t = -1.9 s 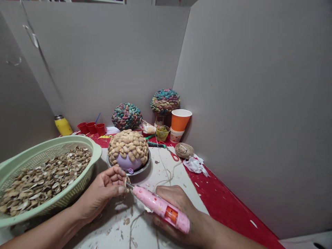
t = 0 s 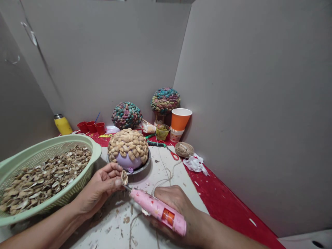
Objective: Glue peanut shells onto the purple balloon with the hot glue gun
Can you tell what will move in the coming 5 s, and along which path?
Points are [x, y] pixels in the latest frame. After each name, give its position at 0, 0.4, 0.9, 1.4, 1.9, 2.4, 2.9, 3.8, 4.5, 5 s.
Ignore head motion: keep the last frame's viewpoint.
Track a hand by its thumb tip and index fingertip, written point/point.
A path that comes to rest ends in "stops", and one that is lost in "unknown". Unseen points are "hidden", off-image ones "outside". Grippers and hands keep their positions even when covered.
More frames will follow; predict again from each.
pink hot glue gun: [156, 209] [157, 208] [156, 208] [145, 211] [136, 222] [128, 201] stops
peanut shell half: [124, 177] [124, 177] [122, 177] [93, 170] [94, 161] [104, 166] [113, 166] [112, 158] [115, 154] hidden
left hand: [123, 180]/[122, 172] [123, 179]/[120, 171] [122, 179]/[120, 169] [87, 177]/[88, 154] [92, 165]/[89, 157] [105, 171]/[100, 167] [111, 171]/[111, 167] [110, 161]/[113, 155] [113, 160]/[117, 153] [117, 156]/[120, 150]
right hand: [147, 216]/[161, 216] [149, 215]/[162, 217] [150, 214]/[162, 216] [145, 226]/[154, 213] [155, 232]/[141, 201] [130, 168]/[125, 134] [134, 161]/[129, 133] [133, 154]/[133, 130] [132, 147]/[136, 129] [133, 148]/[135, 131]

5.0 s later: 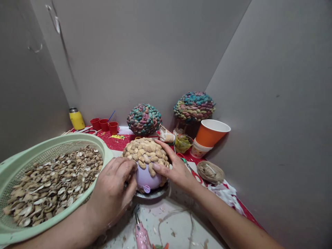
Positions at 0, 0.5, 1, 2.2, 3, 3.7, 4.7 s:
left hand: [132, 174]/[138, 169] [132, 173]/[138, 169] [131, 174]/[137, 169] [125, 169]/[129, 151] [133, 171]/[136, 153] [134, 173]/[136, 154] [139, 167]/[135, 146]
right hand: [153, 166]/[154, 141] [153, 166]/[154, 141] [152, 165]/[154, 141] [156, 167]/[155, 141] [150, 179]/[139, 177] [152, 178]/[140, 176] [151, 165]/[154, 140]

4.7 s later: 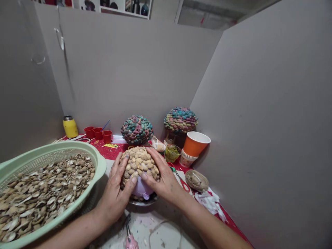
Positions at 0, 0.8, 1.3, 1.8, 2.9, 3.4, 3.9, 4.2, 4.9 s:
left hand: [132, 176]/[128, 155] [133, 175]/[129, 156] [133, 174]/[129, 156] [125, 174]/[121, 156] [131, 178]/[123, 157] [130, 180]/[123, 158] [131, 179]/[123, 157] [123, 173]/[116, 157] [125, 171]/[117, 152]
right hand: [143, 173]/[147, 150] [144, 174]/[146, 151] [144, 175]/[146, 152] [145, 174]/[146, 151] [141, 172]/[147, 151] [141, 172]/[147, 151] [142, 173]/[147, 152] [152, 161]/[152, 147] [154, 160]/[152, 144]

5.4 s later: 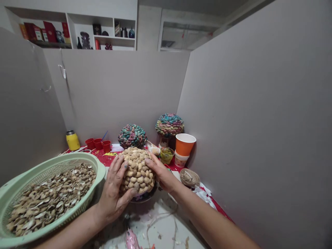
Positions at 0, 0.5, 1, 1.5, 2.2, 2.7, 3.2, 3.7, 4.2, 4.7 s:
purple balloon covered in peanut shells: [135, 171] [143, 156] [167, 137] [160, 141] [155, 145] [150, 149] [150, 145] [147, 135] [145, 135] [156, 142]
left hand: [131, 185]/[128, 164] [115, 177]/[110, 157] [120, 183]/[119, 170] [136, 178]/[128, 155] [148, 167]/[135, 155] [149, 168]/[139, 155] [147, 165]/[139, 153] [135, 154]/[136, 152] [130, 153]/[133, 152] [140, 158]/[146, 161]
right hand: [146, 160]/[143, 151] [160, 146]/[148, 146] [191, 136]/[169, 132] [187, 140]/[168, 136] [182, 144]/[165, 137] [172, 148]/[168, 139] unknown

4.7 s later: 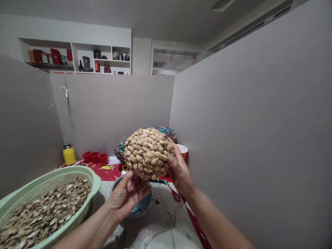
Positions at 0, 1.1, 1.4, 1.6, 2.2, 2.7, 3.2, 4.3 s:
purple balloon covered in peanut shells: [148, 154] [160, 147] [152, 151] [145, 156] [143, 160] stops
right hand: [169, 154]/[168, 138] [178, 147]/[166, 147] [170, 149]/[157, 149] [163, 151]/[152, 151] [160, 152]/[149, 154] [162, 151]/[151, 153] [162, 152]/[155, 152] [157, 155]/[157, 150]

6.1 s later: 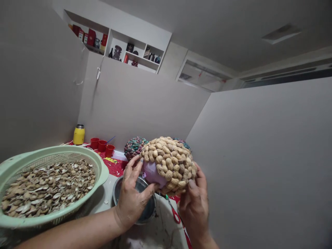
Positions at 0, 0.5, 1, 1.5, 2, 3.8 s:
pink hot glue gun: outside outside outside outside outside [179, 196]
purple balloon covered in peanut shells: [168, 165] [151, 167] [144, 177] [143, 184] [141, 186] [139, 186]
left hand: [150, 181]/[145, 159] [143, 175]/[136, 160] [137, 185]/[130, 172] [135, 197]/[128, 180] [131, 201]/[126, 182] [129, 200]/[123, 183]
right hand: [190, 177]/[191, 163] [170, 174]/[169, 165] [164, 176]/[160, 170] [165, 182]/[159, 176] [162, 180]/[157, 176] [166, 193]/[166, 191]

